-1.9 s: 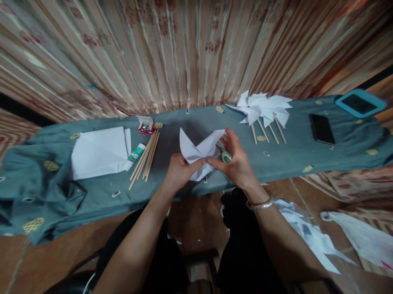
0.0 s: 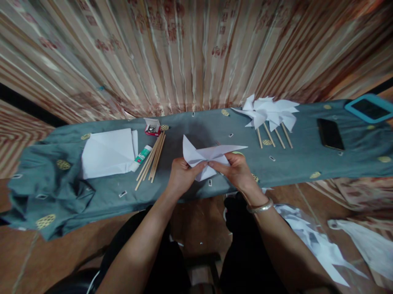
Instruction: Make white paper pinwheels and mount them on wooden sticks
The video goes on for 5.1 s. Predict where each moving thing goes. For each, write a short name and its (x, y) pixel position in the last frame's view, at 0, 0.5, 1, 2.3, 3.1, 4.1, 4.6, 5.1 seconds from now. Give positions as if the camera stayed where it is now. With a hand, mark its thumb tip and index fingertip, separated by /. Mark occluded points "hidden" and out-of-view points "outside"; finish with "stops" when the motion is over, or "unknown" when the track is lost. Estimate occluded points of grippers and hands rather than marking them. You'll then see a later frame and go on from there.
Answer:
white paper pinwheel: (206, 159) (206, 160) (206, 161) (205, 160) (202, 162) (210, 159) (211, 158) (212, 166)
left hand: (207, 163)/(206, 161) (206, 163)/(204, 163) (207, 164)/(204, 162) (204, 165)/(203, 163) (204, 169)/(202, 163) (159, 155)/(160, 155) (161, 153)/(162, 154) (183, 162)/(184, 162)
right hand: (207, 164)/(209, 163) (207, 164)/(207, 162) (206, 164)/(206, 160) (205, 164)/(206, 160) (202, 163)/(203, 162) (211, 159)/(212, 153) (212, 158)/(213, 154) (215, 165)/(213, 161)

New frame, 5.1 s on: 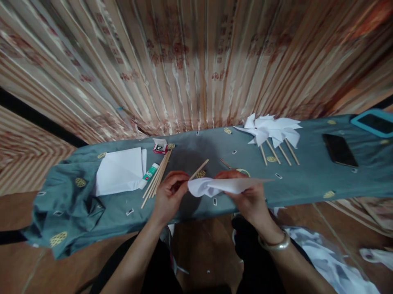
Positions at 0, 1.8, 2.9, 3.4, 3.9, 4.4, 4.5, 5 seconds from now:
white paper pinwheel: (216, 186) hidden (213, 183) (212, 183) stops
wooden stick: (194, 175) (207, 186) (200, 193) stops
left hand: (189, 182)/(190, 181) (196, 194)/(204, 191) (196, 195)/(200, 196) (198, 196)/(199, 194) (198, 196)/(198, 195) (199, 197)/(199, 196) (199, 198)/(199, 196) (196, 196)/(200, 200)

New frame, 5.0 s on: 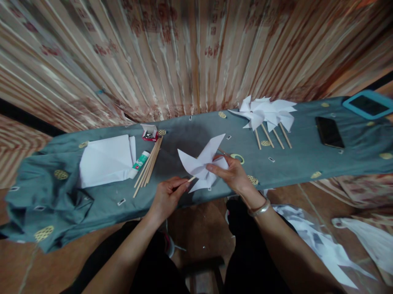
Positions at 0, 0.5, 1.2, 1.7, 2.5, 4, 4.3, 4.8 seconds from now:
white paper pinwheel: (204, 166) (204, 164) (203, 161) (201, 165) (204, 159) (192, 131) (191, 126) (201, 129)
wooden stick: (193, 178) (194, 178) (192, 177) (191, 180) (183, 180) (187, 170) (191, 164) (196, 163)
left hand: (189, 183)/(193, 187) (189, 183)/(194, 187) (189, 183)/(192, 189) (188, 186)/(192, 188) (182, 187)/(184, 186) (190, 174)/(190, 168) (194, 170)/(193, 163) (198, 167)/(197, 162)
right hand: (206, 166)/(210, 167) (205, 165)/(209, 165) (203, 162)/(207, 163) (202, 166)/(206, 166) (206, 162)/(209, 160) (239, 137)/(225, 141) (236, 136)/(223, 140) (231, 139)/(232, 134)

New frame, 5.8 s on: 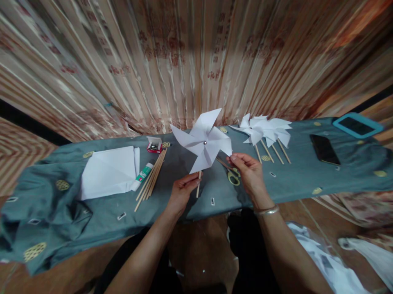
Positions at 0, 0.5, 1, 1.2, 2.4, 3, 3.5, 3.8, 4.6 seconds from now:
right hand: (230, 156)/(231, 156) (223, 160)/(223, 162) (217, 165)/(218, 168) (214, 167)/(214, 171) (221, 162)/(222, 157) (217, 165)/(218, 160) (213, 167)/(214, 163) (214, 166)/(215, 164) (205, 172)/(205, 166)

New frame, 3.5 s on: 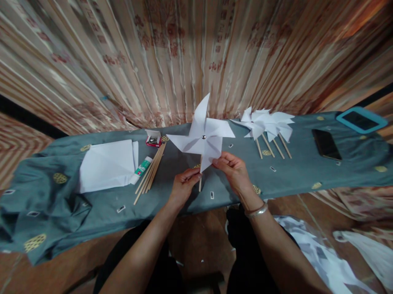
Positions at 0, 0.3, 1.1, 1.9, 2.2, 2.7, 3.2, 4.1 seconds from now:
wooden stick: (201, 175) (202, 166) (201, 170) (204, 175) (202, 172) (199, 168) (200, 165) (200, 181)
right hand: (213, 161)/(214, 157) (214, 160)/(215, 158) (205, 165)/(205, 160) (233, 147)/(237, 141) (230, 151)/(234, 145) (222, 156)/(226, 151) (212, 162)/(215, 163) (201, 168)/(204, 174)

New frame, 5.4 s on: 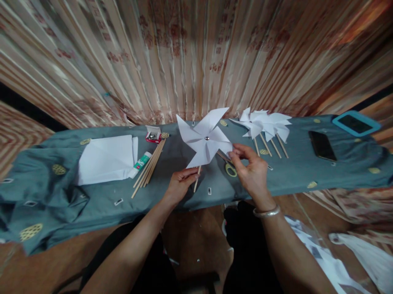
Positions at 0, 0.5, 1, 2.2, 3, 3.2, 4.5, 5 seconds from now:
wooden stick: (199, 170) (199, 167) (199, 163) (195, 170) (198, 174) (198, 171) (197, 161) (198, 164)
right hand: (230, 154)/(232, 147) (225, 158)/(224, 152) (215, 163)/(215, 155) (212, 161)/(212, 164) (237, 149)/(241, 137) (233, 151)/(238, 139) (207, 163)/(208, 157) (201, 164)/(202, 161)

